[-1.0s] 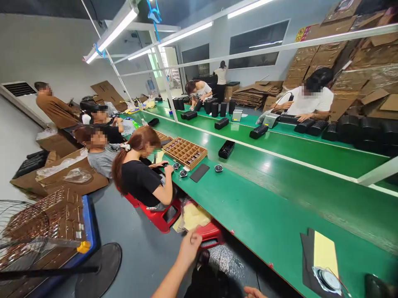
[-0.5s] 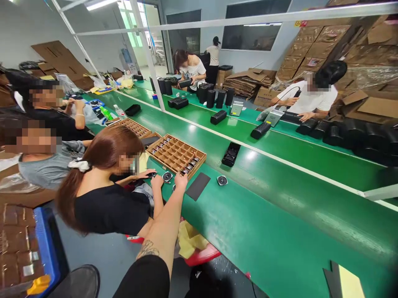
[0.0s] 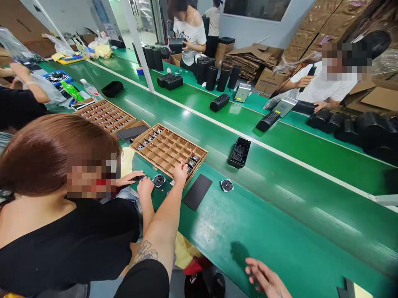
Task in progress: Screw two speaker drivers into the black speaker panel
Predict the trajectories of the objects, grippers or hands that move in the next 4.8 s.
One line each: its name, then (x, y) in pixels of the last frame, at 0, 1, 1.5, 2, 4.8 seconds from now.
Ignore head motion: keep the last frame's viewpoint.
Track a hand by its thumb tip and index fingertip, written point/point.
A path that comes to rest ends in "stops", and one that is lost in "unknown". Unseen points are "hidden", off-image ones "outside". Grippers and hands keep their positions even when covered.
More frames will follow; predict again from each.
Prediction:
stack of wired speaker drivers: (188, 167) (189, 239) hidden hidden hidden
left hand: (188, 164)/(184, 162) (185, 215)/(184, 210) (161, 181)/(160, 176) (159, 174)/(158, 168) unknown

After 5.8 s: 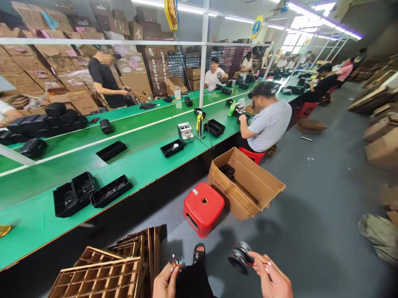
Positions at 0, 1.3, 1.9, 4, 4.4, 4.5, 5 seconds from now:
empty black speaker housing: (111, 151) (111, 151) (111, 151) (115, 170) (119, 168) stops
stack of wired speaker drivers: (178, 262) (170, 179) (150, 164) stops
stack of wired speaker drivers: (241, 257) (207, 169) (156, 160) stops
left hand: (180, 269)/(184, 271) (167, 171)/(166, 174) (148, 159)/(147, 160) (128, 166)/(124, 170) (131, 163)/(125, 164) (135, 162)/(131, 160) (154, 161)/(154, 160)
right hand: (257, 265)/(250, 256) (206, 160)/(204, 163) (155, 155)/(157, 156) unknown

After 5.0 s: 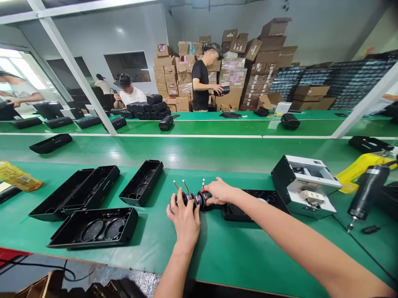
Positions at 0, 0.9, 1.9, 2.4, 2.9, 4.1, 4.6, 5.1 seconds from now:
black electric screwdriver: (368, 192) (368, 192) (368, 192) (368, 192) (368, 192) (368, 192) (378, 186) (395, 175)
speaker driver with red wire: hidden (244, 169) (233, 190) (242, 194) (243, 202) (254, 193) (247, 198) (256, 202)
left hand: (195, 206)/(195, 203) (196, 207)/(192, 196) (234, 195)/(230, 182) (240, 200)/(242, 188) (242, 207)/(245, 197) (259, 205)/(256, 189) (255, 212)/(262, 202) (268, 222)/(274, 207)
right hand: (203, 200)/(204, 194) (247, 173)/(245, 170) (258, 205)/(252, 203) (258, 208)/(255, 207) (269, 205)/(266, 203) (392, 192)/(387, 182) unknown

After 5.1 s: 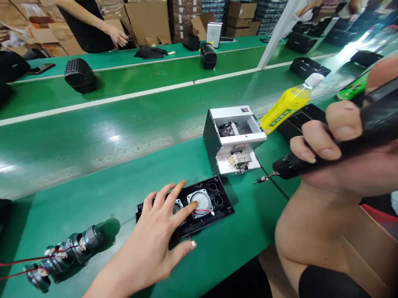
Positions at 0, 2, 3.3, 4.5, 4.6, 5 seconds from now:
black electric screwdriver: (345, 137) hidden (265, 147) hidden hidden (380, 141)
speaker driver with red wire: (175, 209) (189, 215) (189, 213) (186, 217) stops
black speaker panel with driver: (187, 209) (199, 219) stops
left hand: (192, 234)/(199, 203) (202, 236)/(210, 210) (203, 231)/(211, 208) (198, 243)/(206, 216) stops

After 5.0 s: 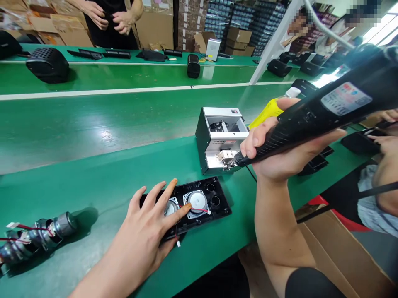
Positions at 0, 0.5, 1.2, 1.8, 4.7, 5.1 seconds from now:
black electric screwdriver: (320, 112) (271, 170) (202, 153) (190, 158) (236, 126) (191, 128)
speaker driver with red wire: (170, 209) (171, 209) (176, 216) (175, 215) (168, 214) (168, 214)
left hand: (179, 234)/(192, 206) (179, 236)/(191, 207) (183, 238)/(185, 208) (182, 239)/(189, 208) (167, 223)/(170, 203) (168, 222)/(171, 202)

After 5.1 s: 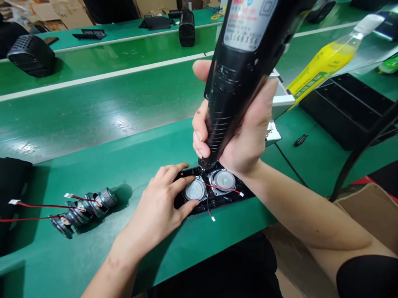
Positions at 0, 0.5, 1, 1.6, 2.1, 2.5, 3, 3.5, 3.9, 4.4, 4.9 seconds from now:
black electric screwdriver: (235, 74) (213, 90) (208, 96) (194, 98) hidden hidden hidden hidden (208, 104) (197, 112) (188, 122)
speaker driver with red wire: (195, 190) (195, 188) (195, 189) (195, 188) (195, 189) (209, 192) stops
black speaker panel with driver: (211, 186) (210, 186) (209, 186) (210, 184) (208, 189) (223, 191) (227, 192) (222, 191) stops
left hand: (196, 197)/(196, 179) (196, 197)/(196, 178) (196, 196)/(197, 177) (195, 196)/(196, 179) (192, 227)/(193, 187) (195, 215)/(204, 195) (200, 217)/(207, 197) (203, 223)/(208, 197) (204, 221)/(207, 196) (204, 218)/(206, 193) (206, 218)/(206, 191)
right hand: (268, 56)/(190, 67) (239, 82)/(192, 135) (230, 95)/(174, 103) (233, 124)/(191, 145) unknown

